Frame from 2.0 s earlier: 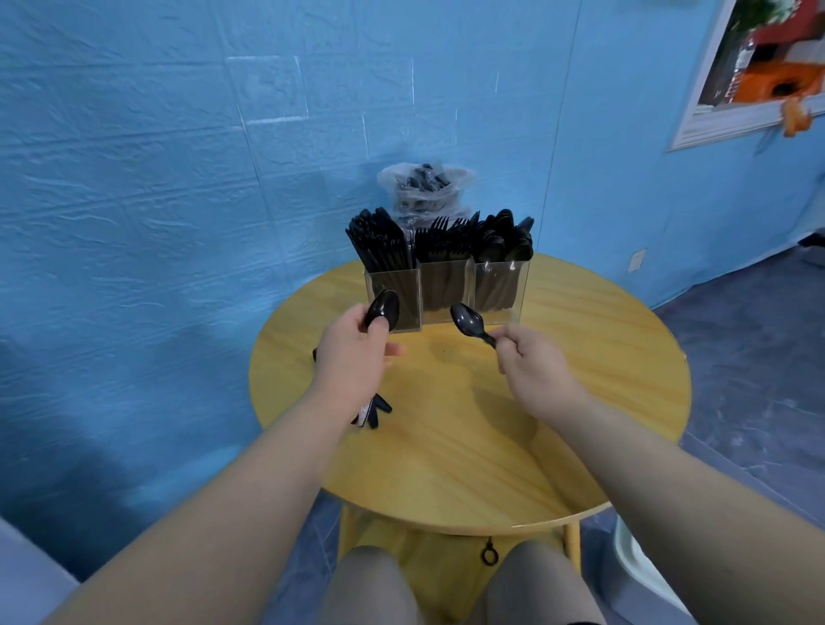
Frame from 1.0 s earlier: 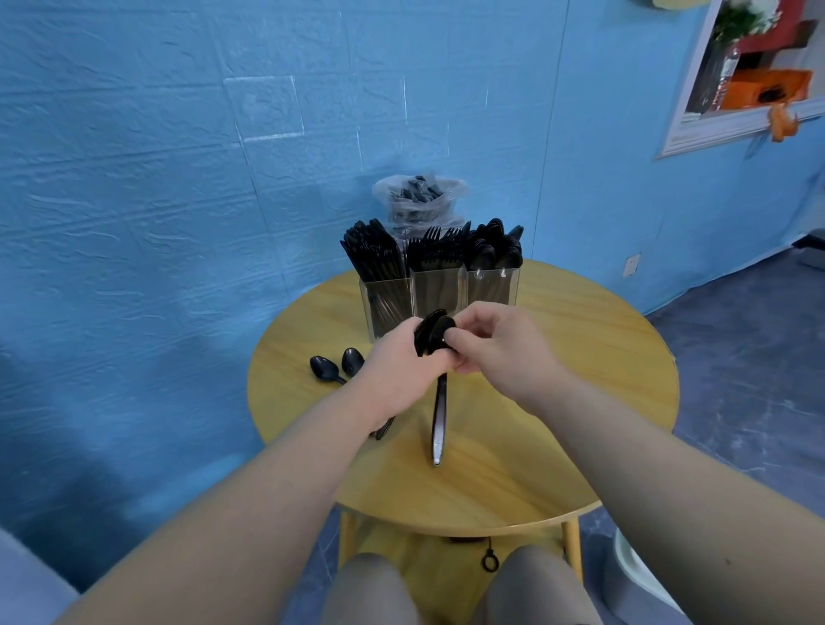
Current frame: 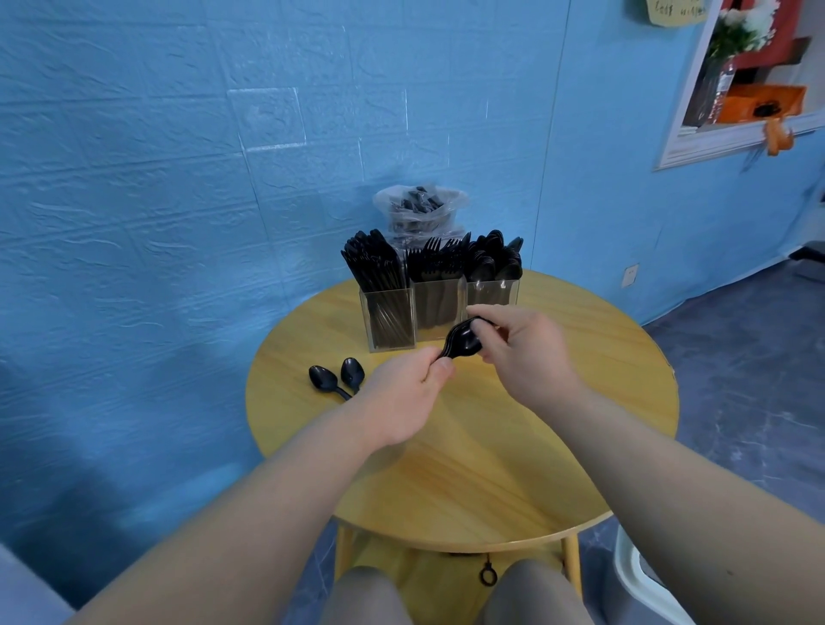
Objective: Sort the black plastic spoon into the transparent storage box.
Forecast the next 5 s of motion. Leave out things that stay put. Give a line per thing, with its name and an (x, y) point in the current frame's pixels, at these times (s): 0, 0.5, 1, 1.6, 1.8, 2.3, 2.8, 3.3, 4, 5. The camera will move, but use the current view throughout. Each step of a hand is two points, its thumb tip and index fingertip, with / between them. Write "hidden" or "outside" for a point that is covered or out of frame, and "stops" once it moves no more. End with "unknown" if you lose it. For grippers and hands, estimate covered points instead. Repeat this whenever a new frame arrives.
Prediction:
black plastic spoon: (450, 348) (454, 340) (511, 250) (494, 247) hidden hidden hidden hidden hidden hidden
black plastic spoon: (451, 349) (456, 341) (513, 251) (496, 251) hidden hidden hidden hidden hidden hidden
pair of black plastic spoons: (346, 389) (346, 389) (346, 389) (346, 389) (346, 389) (346, 389) (381, 391) (427, 397) (441, 403) (521, 197)
left hand: (448, 354)/(452, 374) (446, 341)/(444, 364) (480, 277)/(488, 245) (481, 268)/(489, 236) (477, 272)/(487, 238) (405, 347)/(387, 309) (384, 406)/(382, 372) (424, 403)/(435, 377) (431, 406)/(443, 387) (476, 258)/(478, 222)
right hand: (477, 318)/(463, 305) (487, 312)/(473, 298) (565, 212)/(550, 197) (501, 241)/(498, 238) (492, 256)/(488, 232) (476, 345)/(470, 322) (461, 377)/(457, 369) (468, 372)/(459, 373) (462, 384)/(456, 384) (582, 152)/(568, 143)

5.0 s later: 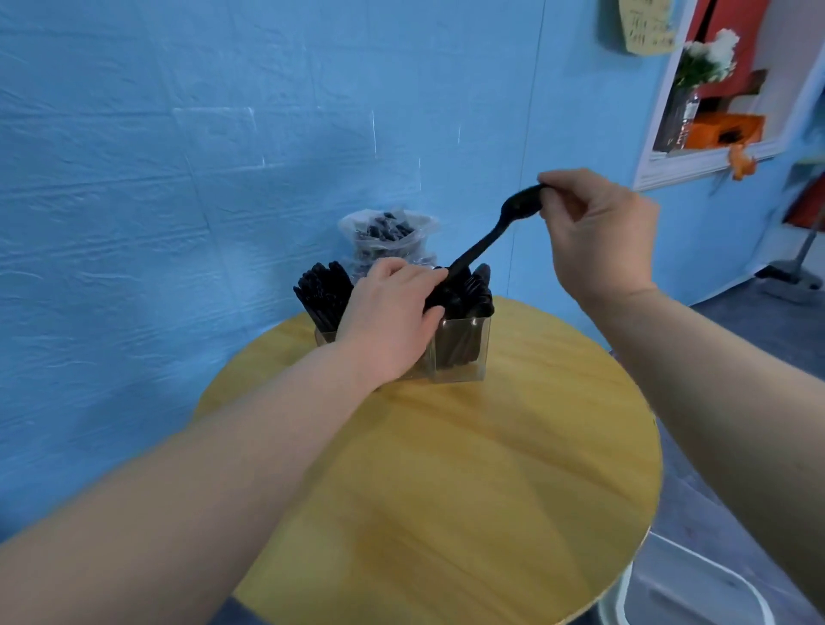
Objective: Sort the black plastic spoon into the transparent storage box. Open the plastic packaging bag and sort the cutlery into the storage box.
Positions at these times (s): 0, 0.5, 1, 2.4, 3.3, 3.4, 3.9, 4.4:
pair of black plastic spoons: (483, 242) (469, 273) hidden hidden hidden hidden hidden hidden
clear plastic cutlery packet: hidden hidden hidden hidden (391, 233) (394, 233) (407, 217) (429, 183)
left hand: (441, 299)/(443, 258) (450, 311)/(457, 272) (418, 337)/(422, 290) (339, 233)/(346, 211) (359, 237)/(373, 224) (358, 239)/(373, 225) (361, 237)/(376, 226) (365, 224)/(372, 197)
right hand: (552, 187)/(538, 177) (473, 242)/(464, 246) (474, 284)/(486, 251) (423, 241)/(428, 201) (391, 240)/(393, 225) (402, 233)/(398, 223) (412, 215)/(415, 213) (451, 173)/(443, 174)

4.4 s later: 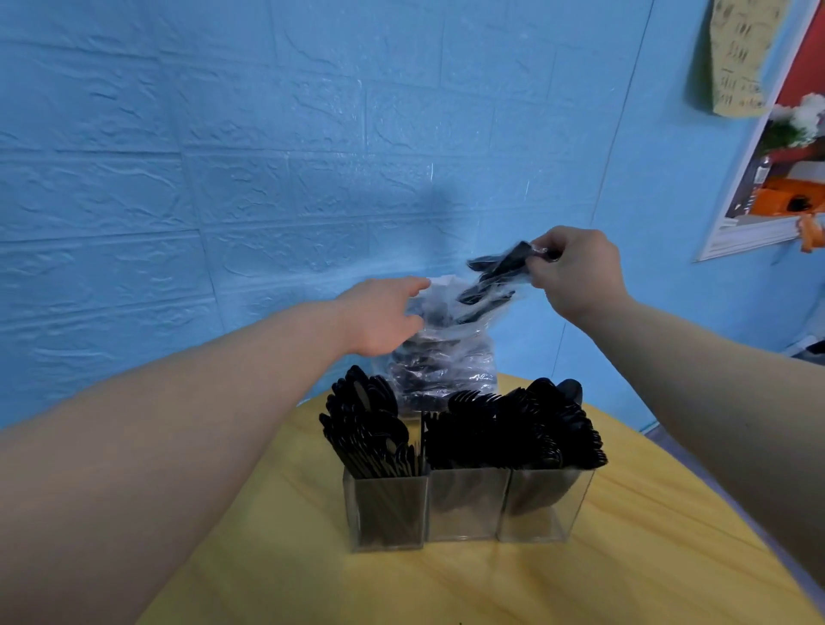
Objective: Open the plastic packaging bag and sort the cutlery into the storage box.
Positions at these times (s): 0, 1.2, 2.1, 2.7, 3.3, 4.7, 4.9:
clear plastic cutlery packet: (490, 281) (514, 264) outside outside outside outside outside
clear plastic cutlery packet: (496, 273) (532, 262) outside outside stops
clear plastic cutlery packet: (505, 263) (577, 251) outside hidden hidden hidden hidden
left hand: (419, 313)/(428, 274) (469, 292)/(467, 258) outside outside outside outside outside
right hand: (539, 254)/(527, 253) (576, 273)/(585, 268) outside/(621, 613) outside outside outside outside

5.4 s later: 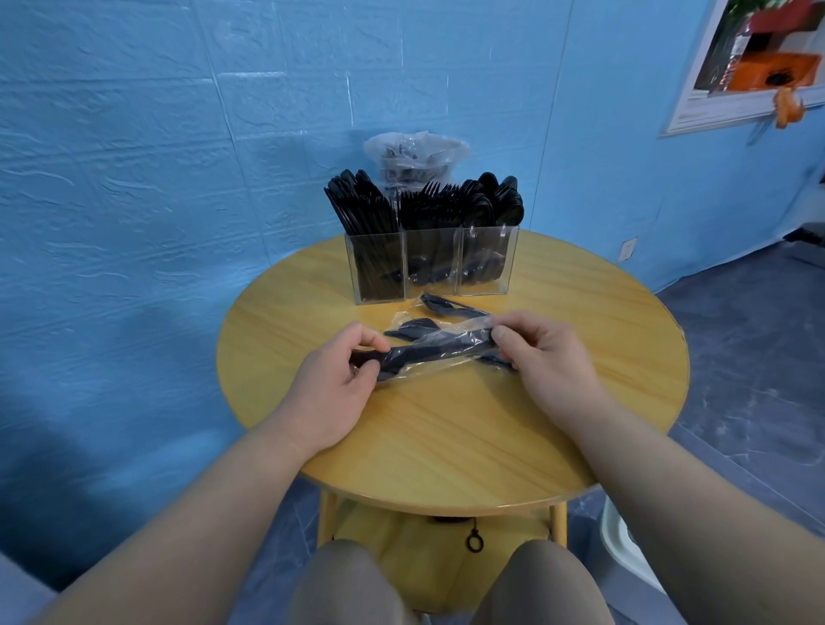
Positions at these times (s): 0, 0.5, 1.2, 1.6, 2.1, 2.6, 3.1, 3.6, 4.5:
clear plastic cutlery packet: (428, 352) (431, 345) (421, 346) (416, 340) (377, 324) stops
black plastic knife: hidden hidden (457, 337) (523, 283) (441, 293) (433, 286) (343, 125) (369, 171) hidden
black plastic fork: hidden hidden (459, 339) (526, 286) (445, 294) (468, 290) (445, 192) (445, 206) (428, 121)
black plastic spoon: hidden hidden (459, 340) (526, 288) (446, 298) (471, 293) (451, 192) (450, 206) (479, 196)
left hand: (376, 358)/(393, 348) (365, 345)/(373, 329) (395, 364)/(410, 329) (400, 369)/(409, 348) (392, 244)/(400, 255) (404, 226)/(419, 221) (308, 51)/(323, 41) (361, 131)/(359, 164) (414, 44)/(418, 56)
right hand: (496, 326)/(480, 327) (501, 329)/(498, 331) (512, 330)/(511, 324) (585, 294)/(592, 287) (485, 322)/(477, 312) (424, 245)/(410, 235) (483, 181)/(465, 180) (470, 187)/(459, 180) (526, 176)/(507, 180)

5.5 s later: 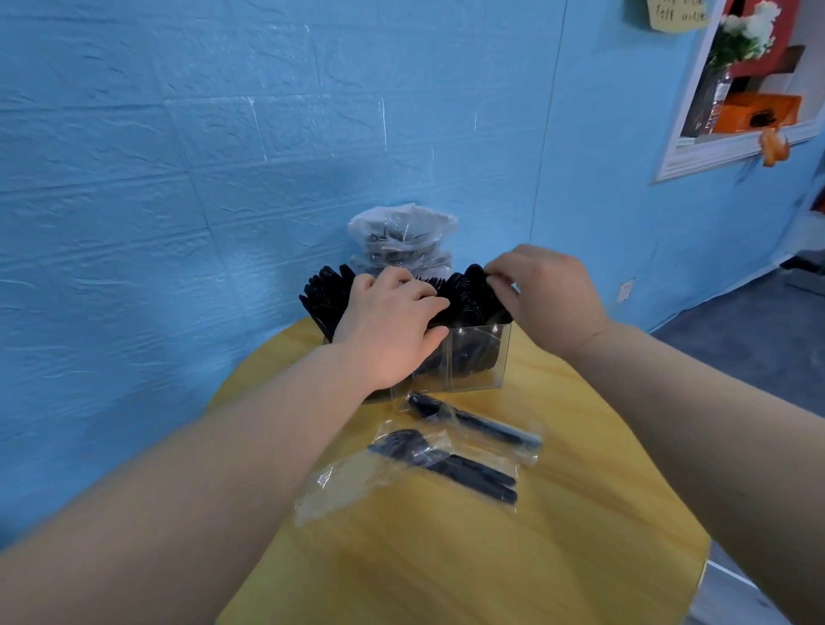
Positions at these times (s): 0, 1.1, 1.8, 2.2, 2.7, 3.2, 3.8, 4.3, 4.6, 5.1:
clear plastic cutlery packet: (445, 464) (469, 427) (404, 469) (404, 476) (404, 474) (400, 468) (400, 470) (403, 464) (365, 457) (374, 442)
black plastic knife: hidden hidden hidden hidden hidden hidden hidden hidden (426, 443) (492, 404)
black plastic fork: hidden hidden hidden hidden hidden hidden hidden hidden (429, 446) (495, 407)
black plastic spoon: hidden hidden hidden hidden hidden hidden hidden hidden (429, 449) (495, 410)
left hand: (448, 319)/(452, 289) (399, 473)/(391, 438) (372, 487)/(376, 447) (381, 492)/(374, 451) (361, 471)/(358, 494) (361, 468)/(355, 488) (354, 473)/(363, 478) (342, 463)/(345, 438) (303, 459)/(296, 419) (371, 482)/(373, 448)
right hand: (494, 270)/(490, 274) (500, 445)/(503, 445) (428, 487)/(450, 436) (455, 474)/(467, 465) (489, 436)/(481, 441) (533, 429)/(540, 413) (482, 437)/(465, 423) (480, 441)/(472, 442) (496, 437)/(491, 442) (570, 401)/(561, 400)

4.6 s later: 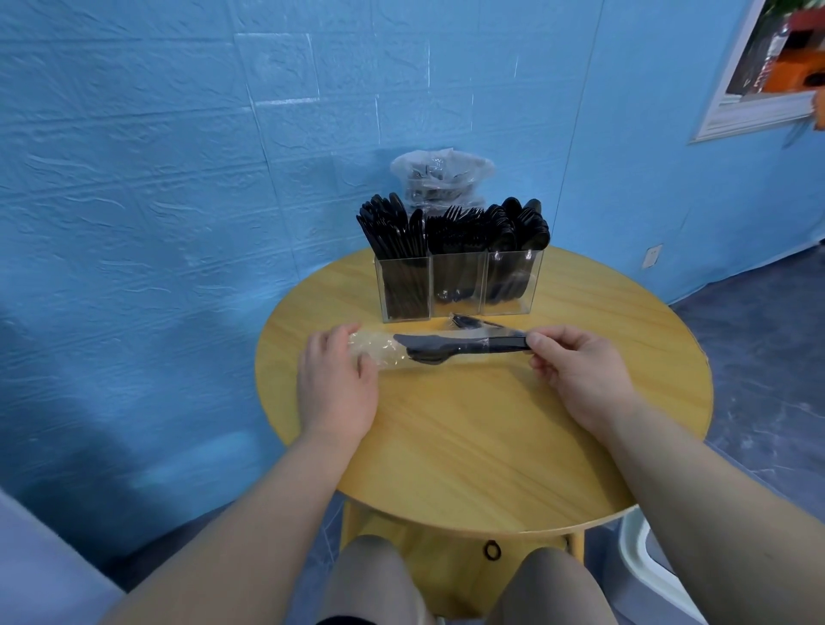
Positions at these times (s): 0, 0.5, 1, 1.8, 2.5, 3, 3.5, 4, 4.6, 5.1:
black plastic knife: (464, 343) (524, 312) (466, 290) (455, 292) (395, 158) hidden hidden hidden hidden hidden
black plastic fork: (467, 345) (526, 315) (469, 293) (474, 308) (481, 261) (487, 267) (471, 247) (444, 195) (446, 153) hidden
black plastic spoon: (467, 348) (526, 317) (469, 294) (414, 311) (463, 244) (467, 256) (463, 258) (516, 247) (514, 249) (539, 230)
left hand: (360, 349)/(353, 319) (415, 373)/(416, 351) (429, 265)/(432, 271) (441, 238)/(455, 217) (382, 109)/(389, 93) (416, 193)/(429, 193) (490, 176)/(498, 179) (448, 143)/(456, 147) (428, 91)/(435, 102) (461, 217)/(457, 216)
right hand: (526, 339)/(521, 342) (594, 307)/(586, 309) (532, 315)/(530, 316) (461, 245)/(457, 248) (507, 207)/(502, 207) (502, 218)/(499, 210) (503, 216)/(497, 208) (572, 202)/(557, 194) (565, 200)/(559, 198) (592, 178)/(586, 172)

